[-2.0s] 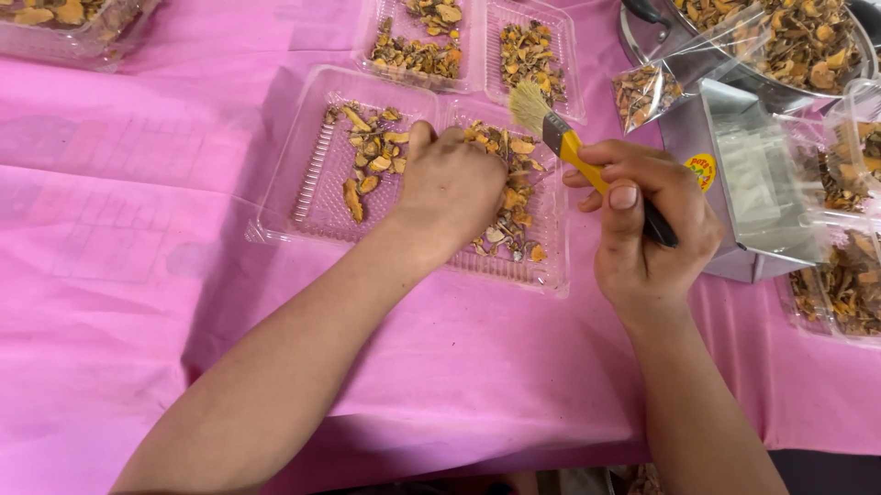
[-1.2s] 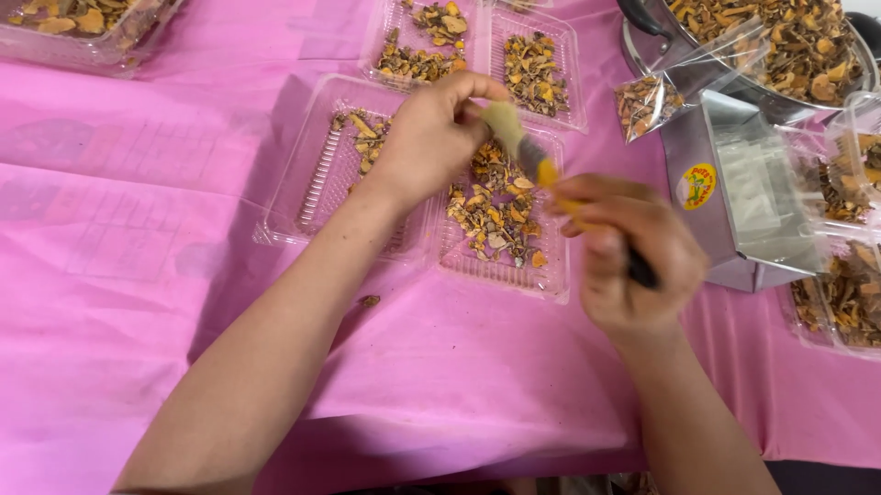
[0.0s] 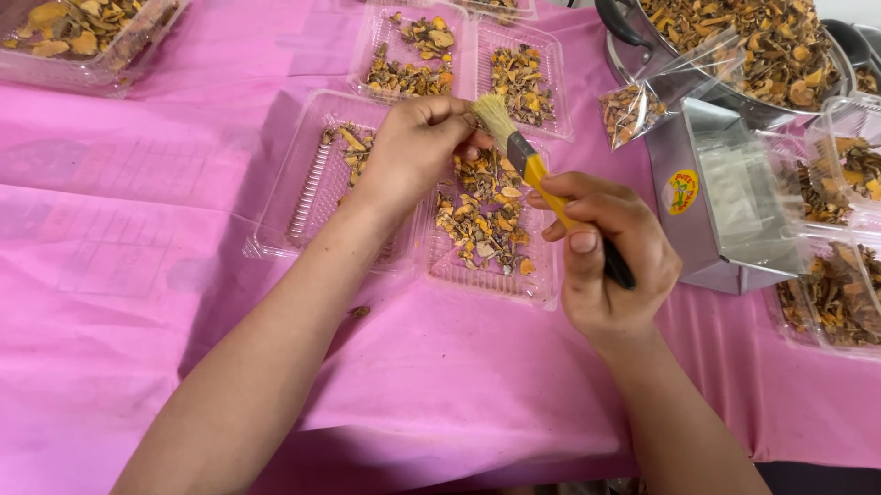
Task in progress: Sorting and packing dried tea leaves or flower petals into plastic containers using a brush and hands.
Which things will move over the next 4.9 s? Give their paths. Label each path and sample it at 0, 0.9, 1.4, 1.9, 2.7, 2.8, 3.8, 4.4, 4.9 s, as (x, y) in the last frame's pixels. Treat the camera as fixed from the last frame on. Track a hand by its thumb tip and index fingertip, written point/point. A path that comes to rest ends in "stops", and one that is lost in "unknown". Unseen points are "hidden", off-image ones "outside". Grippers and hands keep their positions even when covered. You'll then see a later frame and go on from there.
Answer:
yellow and black handled brush: (548, 188) (564, 191) (568, 184) (575, 185) (534, 206) (539, 212) (568, 202) (574, 219) (589, 197)
small dried brown piece: (471, 118) (452, 75) hidden hidden hidden hidden hidden hidden hidden
dried orange slice: hidden hidden hidden hidden (480, 110) (461, 77) hidden hidden hidden
left hand: (469, 122)/(487, 132) (455, 89)/(451, 121) (488, 257)/(461, 251) (474, 162)/(457, 193) (472, 113)/(468, 144) (451, 84)/(457, 95) (481, 184)/(471, 202) (481, 157)/(490, 171) (484, 149)/(473, 170)
right hand: (584, 235)/(574, 211) (606, 219)/(588, 206) (602, 213)/(594, 202) (629, 232)/(614, 207) (559, 218)/(554, 224) (568, 212)/(557, 217) (604, 211)/(595, 213) (629, 221)/(603, 219) (649, 233)/(629, 211)

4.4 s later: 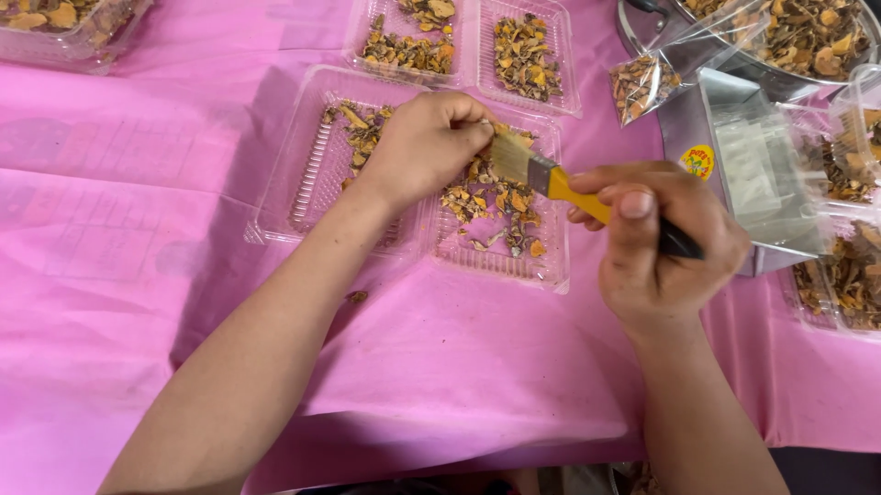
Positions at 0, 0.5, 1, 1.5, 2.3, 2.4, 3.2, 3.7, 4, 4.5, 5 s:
yellow and black handled brush: (581, 195) (597, 171) (583, 146) (572, 145) (567, 170) (572, 168) (575, 161) (574, 162) (591, 149) (570, 169) (571, 173)
open clear plastic clamshell container with dried slices: (423, 179) (423, 179) (423, 179) (415, 169) (401, 164) stops
dried orange slice: hidden hidden hidden hidden hidden hidden (486, 115) (480, 112) (478, 94) hidden hidden
left hand: (483, 133)/(493, 148) (486, 125)/(474, 147) (366, 135)/(404, 112) (416, 171)/(413, 174) (446, 179)/(461, 183) (471, 142)/(462, 176) (477, 123)/(488, 141) (470, 114)/(481, 143) (459, 106)/(484, 127) (347, 114)/(385, 121) (451, 154)/(453, 188)
right hand: (640, 196)/(612, 195) (662, 207)/(640, 186) (585, 144)/(580, 142) (586, 143)/(571, 139) (596, 159)/(572, 158) (605, 162)/(583, 157) (623, 201)/(603, 176) (622, 218)/(605, 186) (649, 223)/(635, 186) (605, 184)/(587, 184) (605, 184)/(588, 183)

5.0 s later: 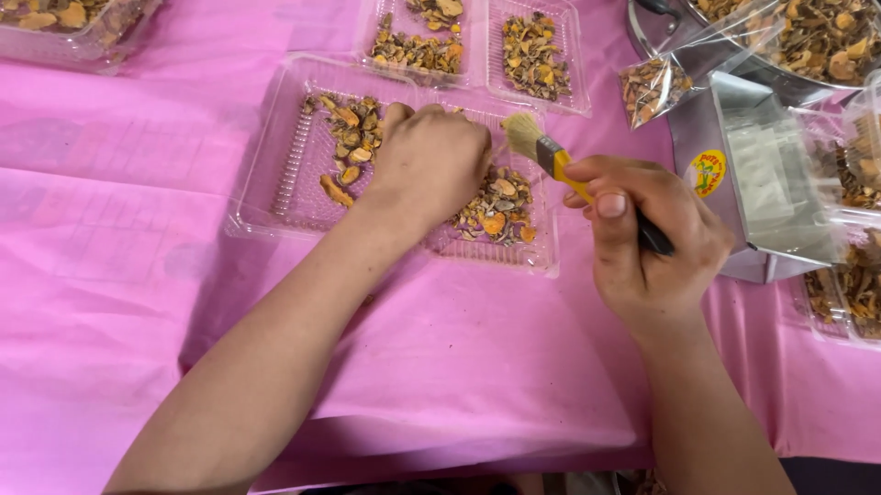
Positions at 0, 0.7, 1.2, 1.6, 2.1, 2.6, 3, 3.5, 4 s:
yellow and black handled brush: (578, 179) (556, 202) (568, 177) (574, 172) (542, 167) (551, 147) (544, 175) (547, 171) (562, 169)
dried orange slice: hidden hidden hidden (477, 129) (476, 111) (467, 82) (410, 49) hidden hidden
left hand: (456, 157)/(458, 191) (467, 98)/(479, 111) (421, 173)/(426, 178) (467, 125)/(453, 155) (471, 110)/(478, 117) (462, 90)/(467, 103) (411, 36)/(424, 37) (458, 181)/(441, 192) (468, 133)/(487, 139)
right hand: (614, 190)/(595, 189) (599, 205)/(574, 207) (607, 185)/(584, 187) (617, 201)/(599, 186) (576, 247)/(561, 223) (573, 192)/(559, 180) (571, 189)/(552, 183) (573, 192)/(559, 189) (591, 191)/(575, 185)

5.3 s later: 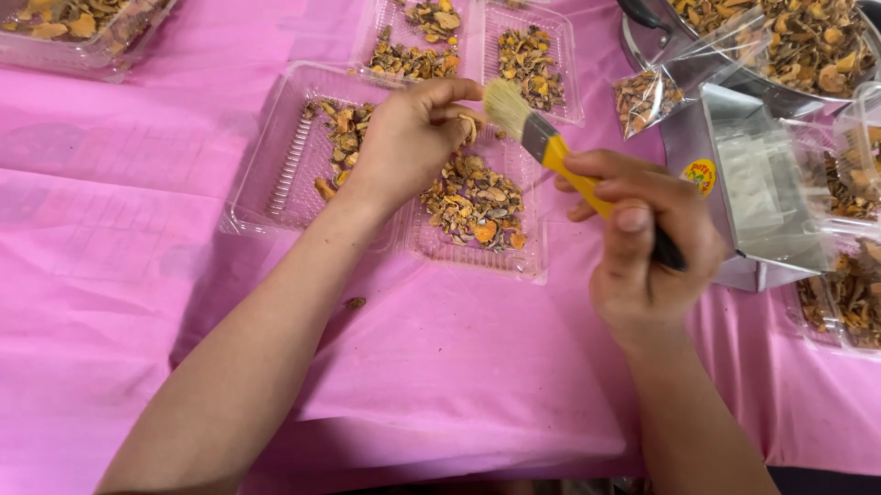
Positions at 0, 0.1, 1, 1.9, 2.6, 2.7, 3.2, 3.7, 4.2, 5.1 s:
yellow and black handled brush: (575, 170) (538, 194) (559, 189) (581, 182) (563, 178) (565, 176) (569, 178) (540, 180) (560, 188) (576, 182)
left hand: (456, 127)/(489, 99) (455, 135)/(490, 96) (467, 201)/(461, 195) (471, 113)/(475, 136) (468, 129)/(476, 113) (466, 129)/(477, 112) (467, 134)/(477, 109) (454, 112)/(477, 75) (448, 153)/(439, 135) (468, 136)/(495, 132)
right hand: (635, 206)/(605, 190) (569, 211)/(550, 209) (587, 194)/(575, 197) (644, 203)/(615, 192) (611, 196)/(591, 188) (613, 194)/(593, 188) (621, 208)/(600, 193) (578, 233)/(549, 223) (602, 218)/(578, 204) (624, 216)/(601, 196)

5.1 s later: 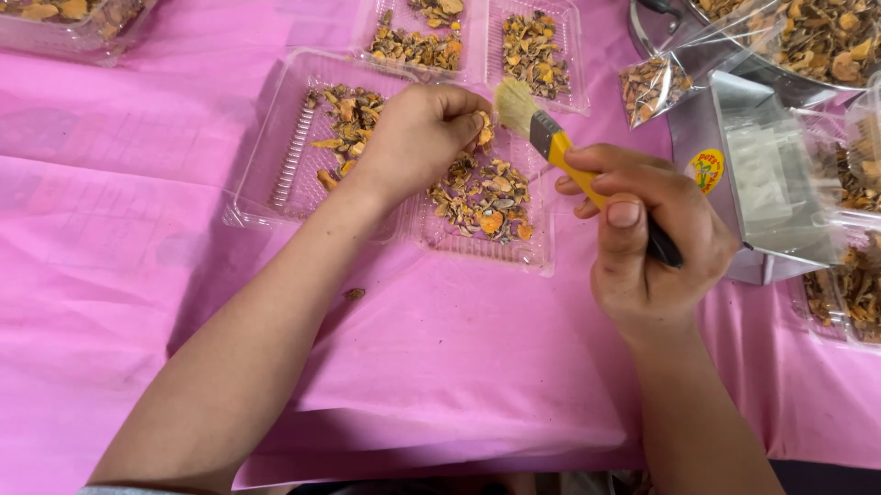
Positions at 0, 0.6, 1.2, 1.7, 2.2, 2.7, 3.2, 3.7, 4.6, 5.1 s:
yellow and black handled brush: (578, 168) (597, 168) (582, 197) (591, 179) (586, 181) (606, 153) (593, 162) (562, 194) (557, 170) (551, 200)
dried orange slice: (483, 128) (485, 120) (470, 102) hidden hidden hidden hidden hidden hidden hidden
dried orange slice: hidden hidden hidden hidden hidden (501, 129) (494, 121) (476, 107) (473, 117) (473, 108)
left hand: (469, 122)/(496, 119) (476, 115)/(498, 117) (469, 100)/(488, 98) (514, 201)/(495, 188) (485, 180)/(491, 186) (488, 129)/(502, 125) (488, 122)/(490, 113) (467, 102)/(480, 78) (462, 123)/(495, 88) (455, 110)/(490, 82)
right hand: (628, 201)/(604, 183) (669, 206)/(634, 182) (642, 192)/(603, 199) (646, 180)/(619, 184) (634, 176)/(613, 181) (684, 189)/(656, 166) (661, 189)/(637, 175) (603, 185)/(586, 198) (615, 217)/(597, 186) (598, 194)/(565, 199)

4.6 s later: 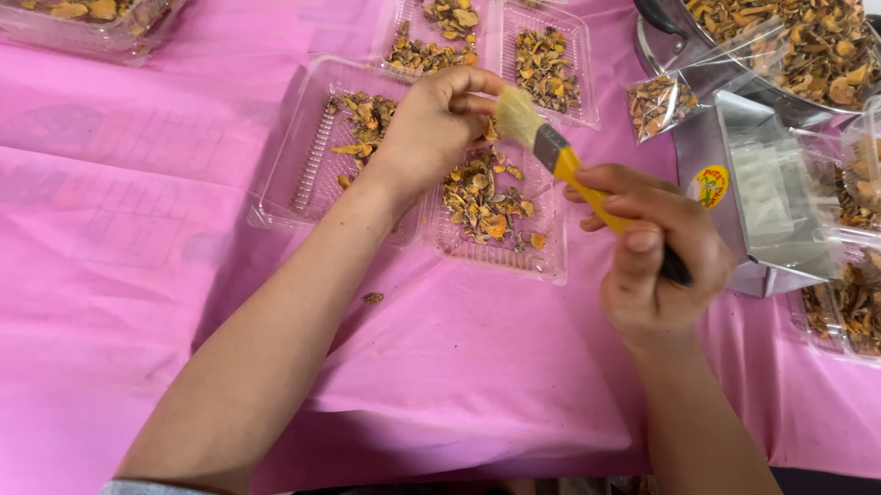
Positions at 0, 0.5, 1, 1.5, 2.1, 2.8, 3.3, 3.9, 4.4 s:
yellow and black handled brush: (585, 183) (575, 211) (601, 187) (603, 187) (605, 179) (616, 167) (592, 204) (670, 159) (644, 167)
round dried orange slice: hidden hidden hidden (503, 149) (508, 103) (501, 92) (508, 102) (502, 103) (499, 103)
left hand: (480, 133)/(514, 100) (475, 120)/(510, 94) (519, 201)/(465, 195) (506, 151)/(479, 179) (503, 107)/(503, 129) (500, 95)/(514, 95) (501, 104)/(494, 130) (493, 99)/(497, 110) (491, 109)/(508, 112)
right hand: (644, 229)/(622, 199) (625, 207)/(587, 210) (652, 192)/(623, 193) (661, 197)/(631, 190) (678, 211)/(640, 195) (696, 220)/(660, 187) (667, 207)/(620, 209) (790, 206)/(736, 183) (758, 212)/(703, 188)

